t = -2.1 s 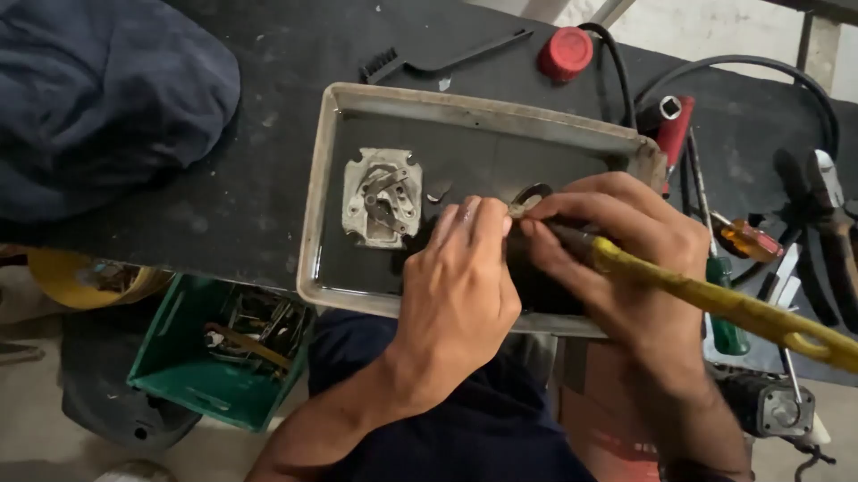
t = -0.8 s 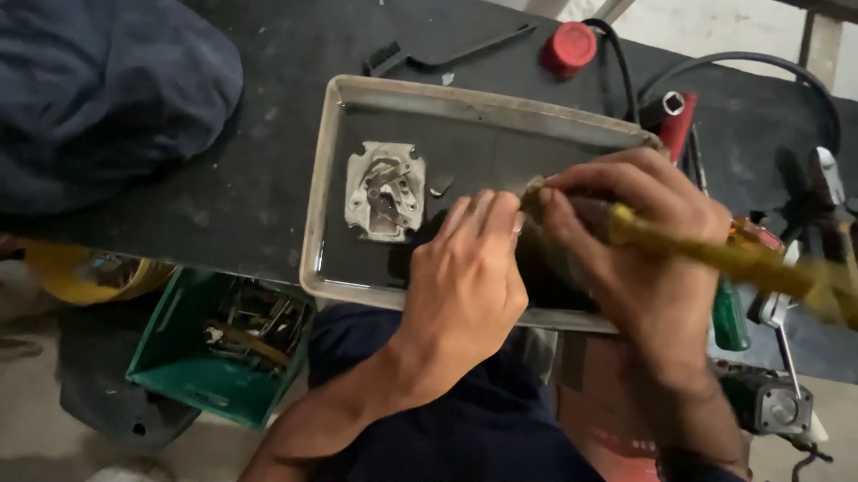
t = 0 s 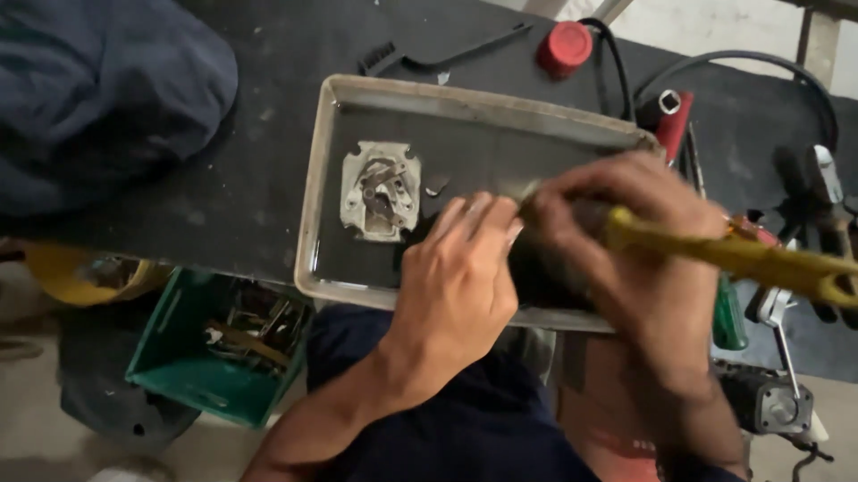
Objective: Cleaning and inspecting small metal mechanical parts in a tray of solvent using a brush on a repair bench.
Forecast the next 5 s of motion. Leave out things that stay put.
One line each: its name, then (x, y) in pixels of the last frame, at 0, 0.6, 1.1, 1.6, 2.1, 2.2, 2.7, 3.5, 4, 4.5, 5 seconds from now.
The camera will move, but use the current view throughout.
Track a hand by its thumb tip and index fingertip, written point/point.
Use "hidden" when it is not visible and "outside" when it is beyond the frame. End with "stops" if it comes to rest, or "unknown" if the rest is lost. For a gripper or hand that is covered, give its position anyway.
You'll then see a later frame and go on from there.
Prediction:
yellow-handled paintbrush: (684, 245) (750, 240) (681, 263) (684, 229) (698, 226) (722, 226) (758, 227) (751, 243) (748, 252) (747, 251) (741, 247)
U-shaped brassy metal strip: hidden (527, 178) (533, 182) (530, 182) (527, 182) (534, 175) (534, 177) (534, 179) (543, 152) (567, 163) (550, 168)
left hand: (507, 230)/(511, 226) (493, 216)/(494, 231) (484, 238)/(497, 227) (492, 231)/(504, 239) (511, 220)/(509, 235) (502, 221)/(503, 234) (499, 216)/(502, 230) (493, 214)/(498, 227) (528, 213)/(527, 200) (531, 216)/(527, 205) (538, 222)/(532, 213)
right hand: (540, 201)/(551, 197) (611, 190)/(625, 179) (526, 230)/(537, 218) (537, 181)/(556, 176) (561, 171)/(576, 176) (578, 171)/(600, 172) (620, 174)/(637, 171) (612, 195)/(631, 190) (623, 188)/(641, 192) (622, 189)/(639, 193) (616, 188)/(633, 191)

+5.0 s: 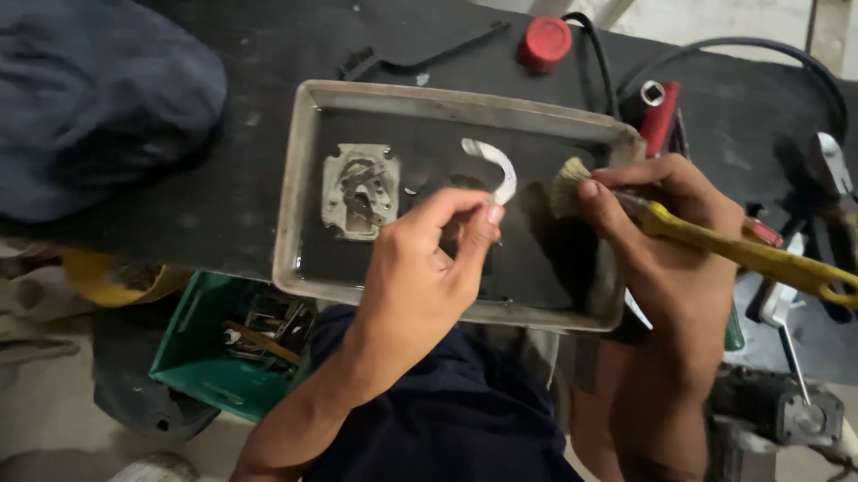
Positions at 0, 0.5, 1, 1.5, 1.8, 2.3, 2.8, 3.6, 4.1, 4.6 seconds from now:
yellow-handled paintbrush: (708, 241) (813, 254) (831, 274) (808, 263) (766, 249) (757, 248) (758, 251) (679, 290) (645, 291) (691, 266)
U-shaped brassy metal strip: (505, 163) (555, 182) (591, 196) (557, 189) stops
U-shaped dark steel strip: (361, 173) (361, 173) (361, 173) (365, 172) (367, 171) (371, 171) (396, 147) (512, 195) (504, 198) (493, 187)
left hand: (495, 217)/(494, 209) (482, 190)/(494, 206) (551, 162)/(574, 158) (514, 127)/(518, 114) (366, 228)/(388, 173) (369, 195)/(386, 154) (380, 142)/(363, 154) (488, 204)/(502, 177) (486, 203)/(504, 175) (462, 189)/(482, 165)
right hand: (582, 183)/(600, 186) (771, 172)/(779, 183) (779, 174)/(776, 191) (752, 167)/(758, 189) (710, 165)/(719, 182) (689, 160)/(707, 178) (687, 161)/(711, 183) (554, 235)/(580, 219) (544, 217)/(560, 212) (584, 200)/(609, 185)

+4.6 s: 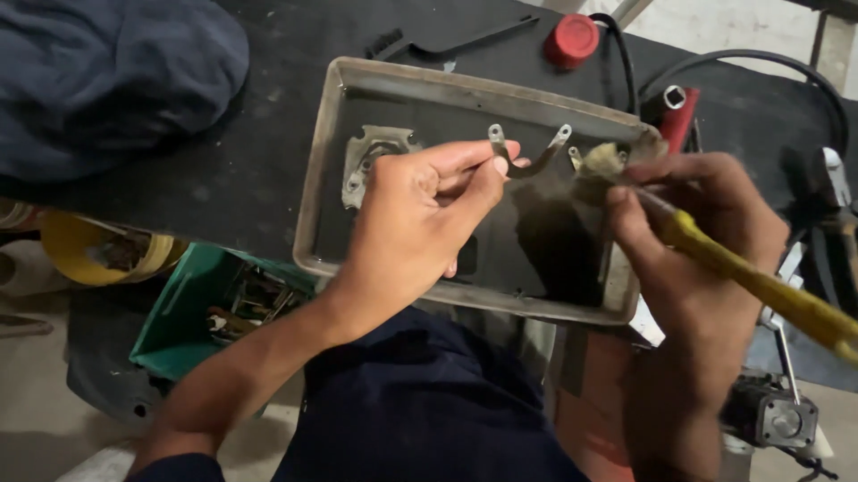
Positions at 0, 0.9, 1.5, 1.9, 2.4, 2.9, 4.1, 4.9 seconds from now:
yellow-handled paintbrush: (717, 258) (715, 275) (693, 265) (708, 254) (679, 272) (693, 241) (658, 291) (720, 227)
U-shaped dark steel strip: (530, 170) (544, 168) (544, 178) (545, 180) (544, 173) (534, 173) (529, 195) (546, 191)
left hand: (500, 170)/(517, 149) (519, 174)/(531, 149) (526, 185)/(538, 162) (530, 187)/(542, 159) (520, 184)/(542, 167) (516, 180)/(534, 167) (490, 173)/(517, 184) (514, 193)/(526, 188)
right hand: (612, 191)/(640, 176) (581, 189)/(605, 184) (555, 199)/(563, 200) (573, 177)/(587, 181) (534, 202)/(550, 196) (552, 184)/(568, 182) (545, 198)/(547, 188) (575, 201)/(582, 193)

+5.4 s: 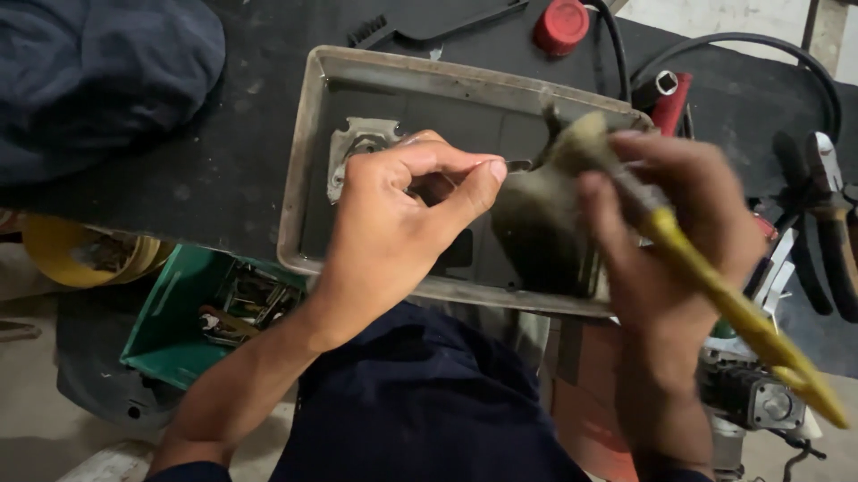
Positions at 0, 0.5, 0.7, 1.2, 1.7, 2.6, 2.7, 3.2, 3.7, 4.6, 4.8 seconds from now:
yellow-handled paintbrush: (690, 262) (664, 275) (663, 264) (641, 269) (640, 281) (641, 287) (647, 282) (615, 305) (690, 282) (811, 336) (800, 332)
U-shaped dark steel strip: (547, 151) (544, 151) (546, 145) (546, 137) (544, 129) (557, 118) (559, 117) (564, 124) (550, 120) (565, 216) (530, 239)
left hand: (499, 172)/(505, 166) (494, 174)/(501, 169) (492, 173)/(499, 166) (493, 165)/(506, 161) (495, 166)/(509, 159) (500, 171)/(514, 150) (506, 170)/(518, 155) (494, 167)/(512, 155) (499, 172)/(505, 162) (538, 188)/(535, 204) (494, 207)/(489, 234)
right hand: (593, 174)/(623, 152) (520, 224)/(530, 200) (528, 209)/(535, 189) (530, 189)/(541, 170) (508, 208)/(521, 190) (529, 194)/(539, 171) (544, 178)/(561, 155) (517, 203)/(518, 169) (594, 176)/(614, 161) (750, 233)/(771, 227) (729, 237)/(754, 226)

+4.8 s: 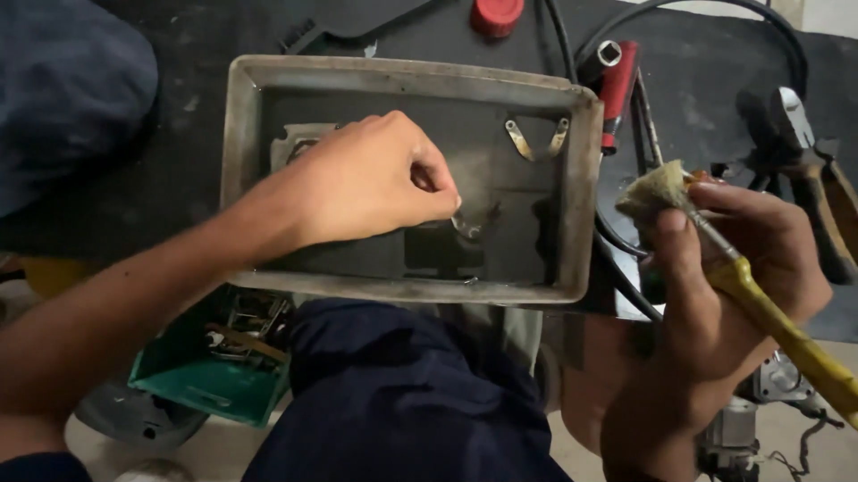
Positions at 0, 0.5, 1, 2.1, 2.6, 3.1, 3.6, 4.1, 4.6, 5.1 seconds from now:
yellow-handled paintbrush: (757, 304) (746, 296) (742, 300) (546, 131) (546, 121) (517, 108) (510, 100) (498, 102) (498, 114) (504, 145)
U-shaped dark steel strip: (475, 230) (515, 271) (504, 251) hidden hidden hidden hidden hidden hidden hidden
left hand: (434, 200)/(433, 228) (482, 249)/(467, 276) (462, 217)/(473, 251) (435, 260)/(434, 193) (418, 245)/(404, 181) (418, 246)/(406, 188) (418, 247)/(407, 193) (418, 247)/(404, 200) (419, 247)/(402, 205) (415, 248)/(399, 208)
right hand: (678, 209)/(706, 195) (672, 203)/(697, 192) (669, 211)/(695, 195) (470, 170)/(459, 135) (463, 170)/(456, 147) (442, 158)/(433, 126) (445, 157)/(437, 124) (433, 155)/(429, 129) (426, 152)/(414, 135) (427, 154)/(425, 165)

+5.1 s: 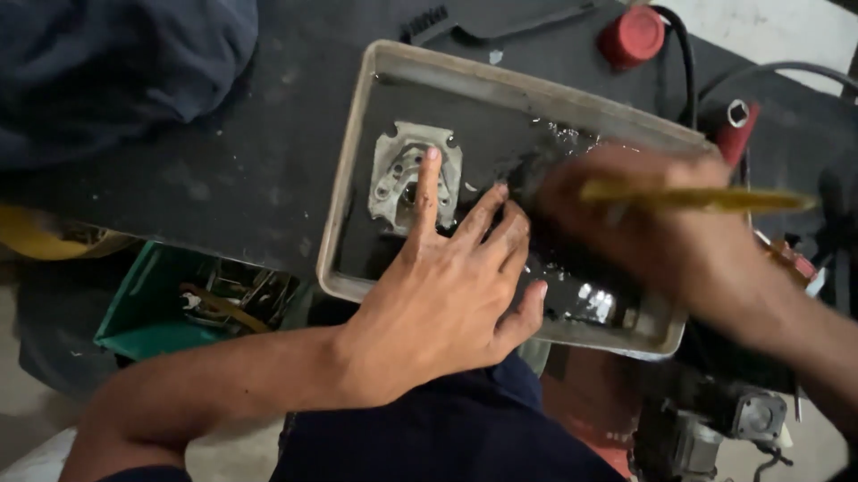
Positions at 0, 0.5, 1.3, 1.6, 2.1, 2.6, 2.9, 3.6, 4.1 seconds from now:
yellow-handled paintbrush: (657, 197) (636, 220) (654, 196) (656, 203) (617, 228) (638, 191) (627, 187) (828, 281) (792, 326)
left hand: (545, 288)/(508, 233) (546, 289)/(513, 234) (545, 283)/(511, 230) (542, 284)/(511, 237) (547, 284)/(504, 243) (543, 283)/(509, 232) (546, 285)/(512, 232) (566, 300)/(533, 226) (468, 192)/(537, 211)
right hand: (559, 185)/(552, 196) (544, 224)/(529, 214) (566, 212)/(553, 192) (558, 215)/(548, 201) (531, 226)/(523, 208) (549, 200)/(540, 178) (547, 189)/(539, 174) (671, 247)/(692, 235) (659, 277)/(667, 254)

